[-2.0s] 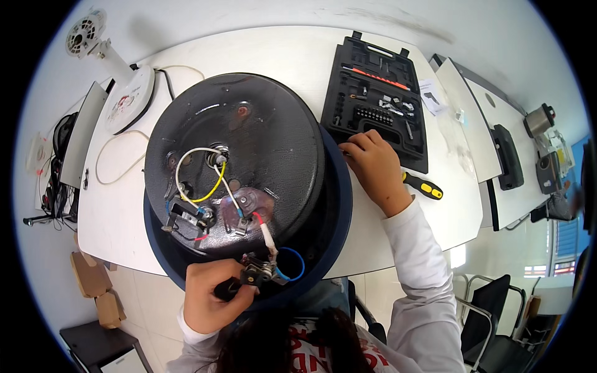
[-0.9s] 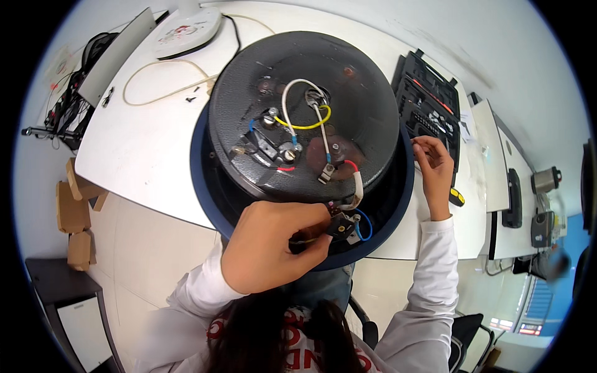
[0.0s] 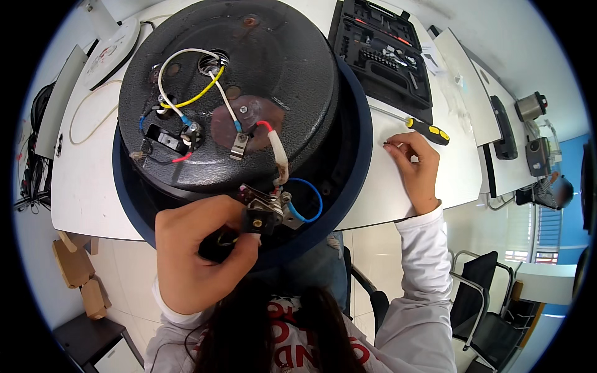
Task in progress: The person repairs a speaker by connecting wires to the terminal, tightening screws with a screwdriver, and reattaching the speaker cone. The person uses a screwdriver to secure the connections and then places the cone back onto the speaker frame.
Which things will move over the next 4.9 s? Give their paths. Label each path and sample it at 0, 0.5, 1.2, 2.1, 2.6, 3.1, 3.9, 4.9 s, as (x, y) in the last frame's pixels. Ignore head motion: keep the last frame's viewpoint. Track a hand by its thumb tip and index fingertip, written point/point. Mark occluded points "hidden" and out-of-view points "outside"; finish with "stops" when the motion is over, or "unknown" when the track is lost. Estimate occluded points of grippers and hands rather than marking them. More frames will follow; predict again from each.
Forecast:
metal thermostat switch with black knob: (265, 212) (266, 210) (274, 212) (276, 194) (280, 185) (277, 186) (291, 189) (285, 181)
small dark screw: (385, 144) (387, 149) (390, 140) (331, 238) (284, 214) (284, 211) (290, 211) (311, 208)
left hand: (246, 234)/(242, 225) (244, 233)/(243, 222) (251, 235)/(244, 225) (259, 221)/(244, 220) (256, 213)/(254, 206) (259, 213)/(258, 203) (268, 218)/(269, 202) (280, 228)/(278, 206)
right hand: (387, 148)/(394, 144) (391, 151)/(397, 148) (395, 145)/(394, 137) (324, 245)/(333, 234) (289, 221)/(290, 212) (290, 217)/(294, 209) (300, 217)/(307, 217) (313, 214)/(326, 212)

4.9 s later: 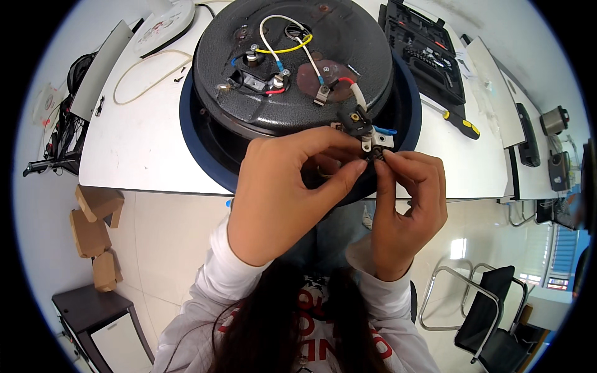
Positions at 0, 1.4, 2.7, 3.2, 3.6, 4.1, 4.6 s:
metal thermostat switch with black knob: (359, 126) (374, 148) (375, 165) (373, 167) (368, 161) (370, 164) (373, 168)
small dark screw: (377, 155) (387, 176) (378, 203) (376, 202) (375, 194) stops
left hand: (351, 167)/(351, 148) (354, 183)/(362, 164) (352, 203)/(363, 185) (345, 201)/(353, 187) (346, 195)/(353, 183) (347, 196)/(357, 184) (350, 202)/(359, 188)
right hand: (377, 162)/(390, 156) (379, 185)/(397, 173) (363, 212)/(388, 198) (361, 208)/(386, 200) (362, 204)/(384, 194) stops

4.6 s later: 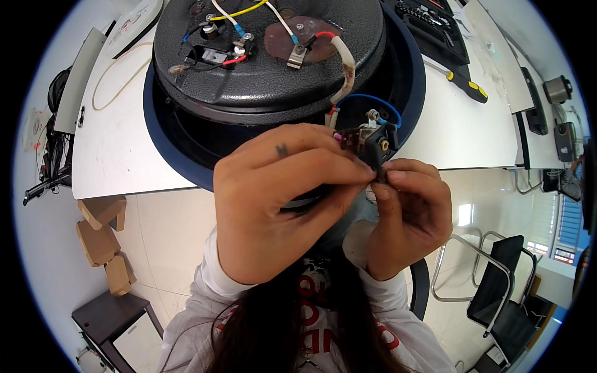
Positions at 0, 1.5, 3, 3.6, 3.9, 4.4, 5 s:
metal thermostat switch with black knob: (372, 142) (398, 119) (437, 103) (442, 118) (430, 123) (424, 111) (418, 100)
small dark screw: (382, 177) (389, 143) (429, 128) (432, 144) (416, 150) (406, 136) (400, 120)
yellow wire with terminal: hidden (366, 158) hidden (353, 138) (350, 142) (344, 148) (367, 134)
left hand: (346, 185)/(355, 169) (347, 123)/(379, 94) (418, 140)/(406, 90) (411, 160)/(415, 93) (396, 161)/(401, 100) (397, 152)/(394, 88) (380, 132)/(391, 80)
right hand: (361, 184)/(391, 173) (385, 154)/(401, 140) (425, 139)/(442, 128) (411, 149)/(443, 138) (405, 155)/(429, 142) (402, 147)/(422, 130) (414, 159)/(411, 122)

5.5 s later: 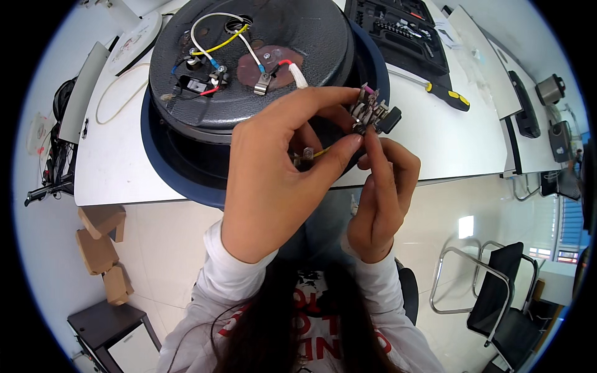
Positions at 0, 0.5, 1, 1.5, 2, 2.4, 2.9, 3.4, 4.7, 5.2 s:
metal thermostat switch with black knob: (372, 111) (362, 110) (361, 108) (371, 111) (372, 110) (369, 108) (368, 114) (388, 124) (383, 118) (387, 120)
yellow and black screwdriver: (431, 88) (431, 88) (453, 116) (492, 223) (484, 215) (481, 219) (479, 231) (456, 233) (465, 240) (466, 245)
small dark screw: (360, 129) (350, 128) (349, 127) (359, 130) (362, 129) (360, 127) (359, 131) hidden (372, 139) (375, 144)
yellow wire with terminal: (322, 152) (321, 151) (320, 151) (328, 151) (329, 150) (329, 150) (333, 145) hidden (340, 146) (340, 151)
left hand: (341, 144)/(346, 97) (340, 148)/(339, 100) (338, 146)/(337, 98) (341, 149)/(344, 99) (345, 149)/(345, 99) (347, 147)/(349, 100) (342, 143)/(356, 97) (349, 145)/(367, 108) (352, 144)/(361, 105) (357, 151)/(363, 108)
right hand: (378, 173)/(367, 133) (459, 115)/(464, 95) (471, 151)/(482, 135) (514, 279)/(529, 243) (510, 273)/(526, 244) (502, 284)/(526, 256) (502, 290)/(531, 266) (488, 284)/(511, 273) (486, 293)/(508, 277) (485, 298)/(507, 282)

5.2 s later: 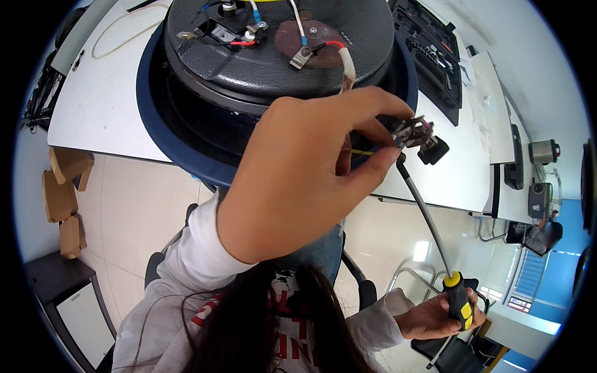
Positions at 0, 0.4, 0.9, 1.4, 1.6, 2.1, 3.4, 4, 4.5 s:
metal thermostat switch with black knob: (418, 137) (395, 135) (370, 136) (387, 159) (377, 207) stops
yellow and black screwdriver: (450, 272) (441, 278) (431, 278) (428, 279) (431, 289) (424, 273) (412, 260) (414, 262) (411, 275)
small dark screw: (401, 158) (381, 155) (357, 156) (354, 152) (358, 148) (342, 125) (322, 100) (326, 105) (333, 105)
yellow wire with terminal: (363, 153) (345, 150) (302, 157) (299, 147) (291, 146) hidden (314, 138) (316, 141) (327, 140)
left hand: (380, 159)/(401, 118) (359, 163)/(385, 106) (329, 163)/(333, 87) (333, 163)/(343, 127) (331, 159)/(343, 124) (325, 138)/(325, 114) (304, 114)/(308, 84) (306, 121)/(304, 91) (316, 126)/(313, 93)
right hand: (453, 324)/(472, 313) (451, 328)/(471, 318) (439, 332)/(464, 319) (440, 329)/(463, 318) (442, 335)/(463, 321) (435, 325)/(462, 310) (421, 321)/(454, 306) (423, 323)/(453, 305) (426, 333)/(444, 334)

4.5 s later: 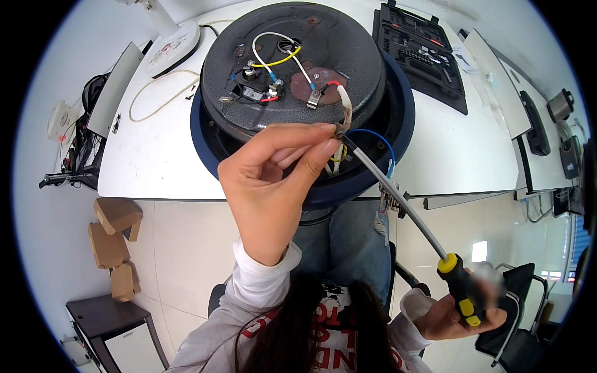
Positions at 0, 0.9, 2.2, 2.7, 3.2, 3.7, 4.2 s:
yellow and black screwdriver: (444, 257) (431, 252) (410, 250) (383, 266) (367, 279) (365, 269) (364, 250)
small dark screw: (339, 132) (340, 117) (360, 139) (364, 184) (363, 222) (363, 218) (369, 221)
yellow wire with terminal: (340, 157) hidden (324, 164) (330, 181) (330, 195) (331, 188) (339, 195)
left hand: (331, 149)/(323, 128) (335, 133)/(328, 115) (345, 149)/(337, 120) (345, 189)/(358, 166) (348, 220)/(359, 211) (351, 216)/(357, 205) (355, 228)/(365, 214)
right hand: (467, 309)/(486, 308) (425, 307)/(471, 313) (423, 288)/(429, 266) (396, 300)/(394, 278) (379, 313)/(376, 289) (359, 289)/(355, 265) (358, 257)/(360, 228)

